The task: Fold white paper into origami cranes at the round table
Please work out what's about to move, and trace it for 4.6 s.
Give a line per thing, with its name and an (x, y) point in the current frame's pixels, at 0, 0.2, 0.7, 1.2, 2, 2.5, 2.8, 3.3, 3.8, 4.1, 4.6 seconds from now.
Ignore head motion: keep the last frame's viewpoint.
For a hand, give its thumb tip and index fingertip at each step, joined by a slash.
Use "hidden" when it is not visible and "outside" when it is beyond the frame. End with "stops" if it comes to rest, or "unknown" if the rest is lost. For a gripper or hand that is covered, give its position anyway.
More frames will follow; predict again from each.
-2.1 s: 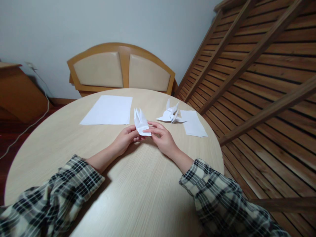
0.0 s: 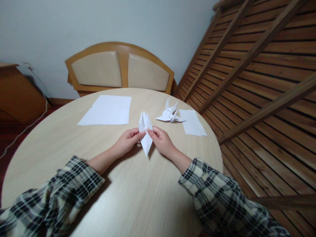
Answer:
left hand: (147, 133)/(145, 138) (146, 131)/(145, 138) (145, 131)/(142, 138) (146, 135)/(146, 133) (141, 129)/(142, 133) (146, 136)/(146, 133) (148, 139)/(147, 136) (147, 136)/(146, 137) (144, 134)/(146, 134) (143, 132)/(147, 132) (139, 129)/(145, 131)
right hand: (147, 130)/(149, 137) (149, 128)/(151, 137) (147, 130)/(154, 138) (147, 130)/(150, 132) (146, 132)/(148, 132) (148, 131)/(151, 124) (150, 129)/(153, 127) (150, 132)/(151, 133) (150, 135)/(142, 133) (149, 135)/(140, 135) (148, 135)/(140, 135)

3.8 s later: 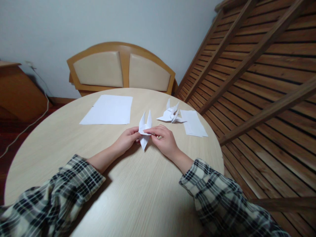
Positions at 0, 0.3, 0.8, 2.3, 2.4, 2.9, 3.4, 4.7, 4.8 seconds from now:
white origami crane: (145, 132) (144, 132) (144, 131) (147, 135) (147, 135) (146, 135) (147, 134) (150, 140) (150, 139)
left hand: (145, 134)/(147, 134) (145, 132)/(148, 132) (141, 129)/(146, 131) (146, 133)/(146, 138) (147, 133)/(147, 137) (147, 135)/(145, 139) (146, 132)/(146, 138) (149, 135)/(144, 140) (148, 133)/(145, 139)
right hand: (152, 135)/(143, 133) (150, 135)/(141, 135) (149, 135)/(141, 135) (148, 131)/(150, 137) (149, 131)/(150, 138) (147, 132)/(150, 140) (148, 131)/(147, 134) (149, 130)/(150, 135) (150, 130)/(151, 135)

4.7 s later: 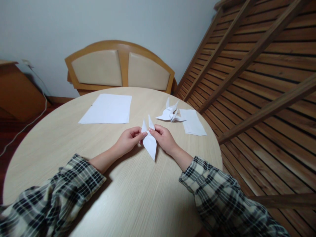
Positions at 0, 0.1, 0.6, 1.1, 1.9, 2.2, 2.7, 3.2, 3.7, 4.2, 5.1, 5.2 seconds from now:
white origami crane: (150, 139) (150, 138) (151, 138) (155, 143) (153, 145) (153, 146) (153, 144) (153, 142) (153, 142) (154, 141) (154, 144) (154, 144)
left hand: (148, 134)/(143, 139) (147, 132)/(144, 138) (147, 133)/(142, 140) (148, 137)/(142, 146) (145, 133)/(144, 130) (144, 133)/(143, 132) (142, 131)/(140, 133) (141, 132)/(142, 133) (141, 132)/(144, 133) (142, 133)/(145, 133) (144, 132)/(143, 137) (143, 130)/(142, 136)
right hand: (148, 129)/(149, 134) (149, 129)/(151, 134) (148, 129)/(149, 130) (148, 128)/(149, 131) (144, 133)/(143, 135) (143, 134)/(144, 136) (144, 132)/(145, 134) (147, 130)/(146, 131) stops

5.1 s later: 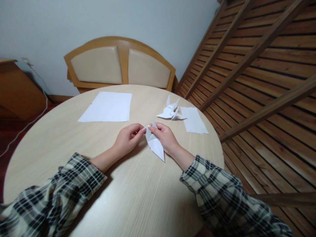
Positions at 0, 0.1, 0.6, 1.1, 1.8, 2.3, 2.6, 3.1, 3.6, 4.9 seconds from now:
white origami crane: (155, 142) (155, 142) (152, 142) (151, 141) (153, 133) (147, 127) (146, 129) (146, 131) (146, 134) (146, 131)
left hand: (145, 130)/(143, 136) (143, 129)/(142, 135) (141, 125)/(140, 132) (142, 126)/(139, 133) (148, 132)/(143, 140) (144, 128)/(143, 131) (143, 129)/(142, 132) (143, 130)/(143, 134) (144, 126)/(140, 134) (136, 122)/(134, 130)
right hand: (147, 127)/(147, 128) (147, 128)/(145, 127) (143, 134)/(145, 133) (143, 133)/(144, 134) (151, 123)/(149, 124) (154, 126)/(149, 123) (157, 123)/(150, 121) (148, 132)/(153, 135) (150, 137)/(155, 140) (152, 132)/(155, 136)

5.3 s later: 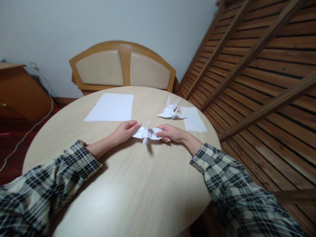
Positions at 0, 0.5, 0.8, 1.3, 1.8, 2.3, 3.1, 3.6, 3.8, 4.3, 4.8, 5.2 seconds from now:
white origami crane: (148, 133) (147, 130) (147, 131) (148, 130) (149, 123) (148, 120) (175, 120) (176, 116) stops
left hand: (142, 125)/(136, 132) (138, 122)/(136, 130) (140, 123)/(137, 130) (140, 123)/(138, 131) (135, 116)/(132, 124) (130, 114)/(129, 121) (132, 116)/(134, 121) (133, 117)/(134, 121) (133, 117)/(134, 121) (141, 126)/(137, 129) (127, 122)/(123, 113) (128, 122)/(124, 113)
right hand: (154, 136)/(158, 137) (154, 130)/(157, 133) (154, 132)/(157, 135) (156, 130)/(157, 134) (161, 122)/(162, 127) (162, 118)/(163, 125) (189, 111)/(191, 117) (191, 112)/(194, 118) (192, 112)/(194, 115) (200, 104)/(202, 95) (150, 132)/(146, 122) (149, 132)/(145, 125)

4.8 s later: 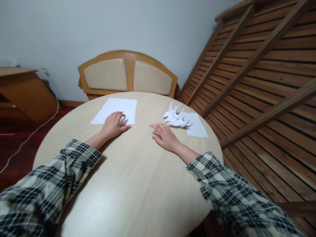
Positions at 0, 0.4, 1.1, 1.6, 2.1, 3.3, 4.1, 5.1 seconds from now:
white paper sheet: (117, 110) (117, 110) (117, 110) (116, 110) (119, 108) (150, 134) (150, 133) (154, 139)
left hand: (130, 126)/(127, 117) (131, 126)/(128, 117) (131, 125)/(130, 120) (127, 121)/(126, 122) (127, 117)/(128, 119) (135, 135)/(132, 140) (133, 136)/(140, 136) (138, 145)/(142, 148)
right hand: (153, 135)/(149, 126) (152, 136)/(148, 129) (152, 135)/(149, 131) (152, 136)/(150, 132) (153, 135)/(151, 125) (149, 151)/(154, 152) (150, 150)/(152, 150) (162, 135)/(166, 139)

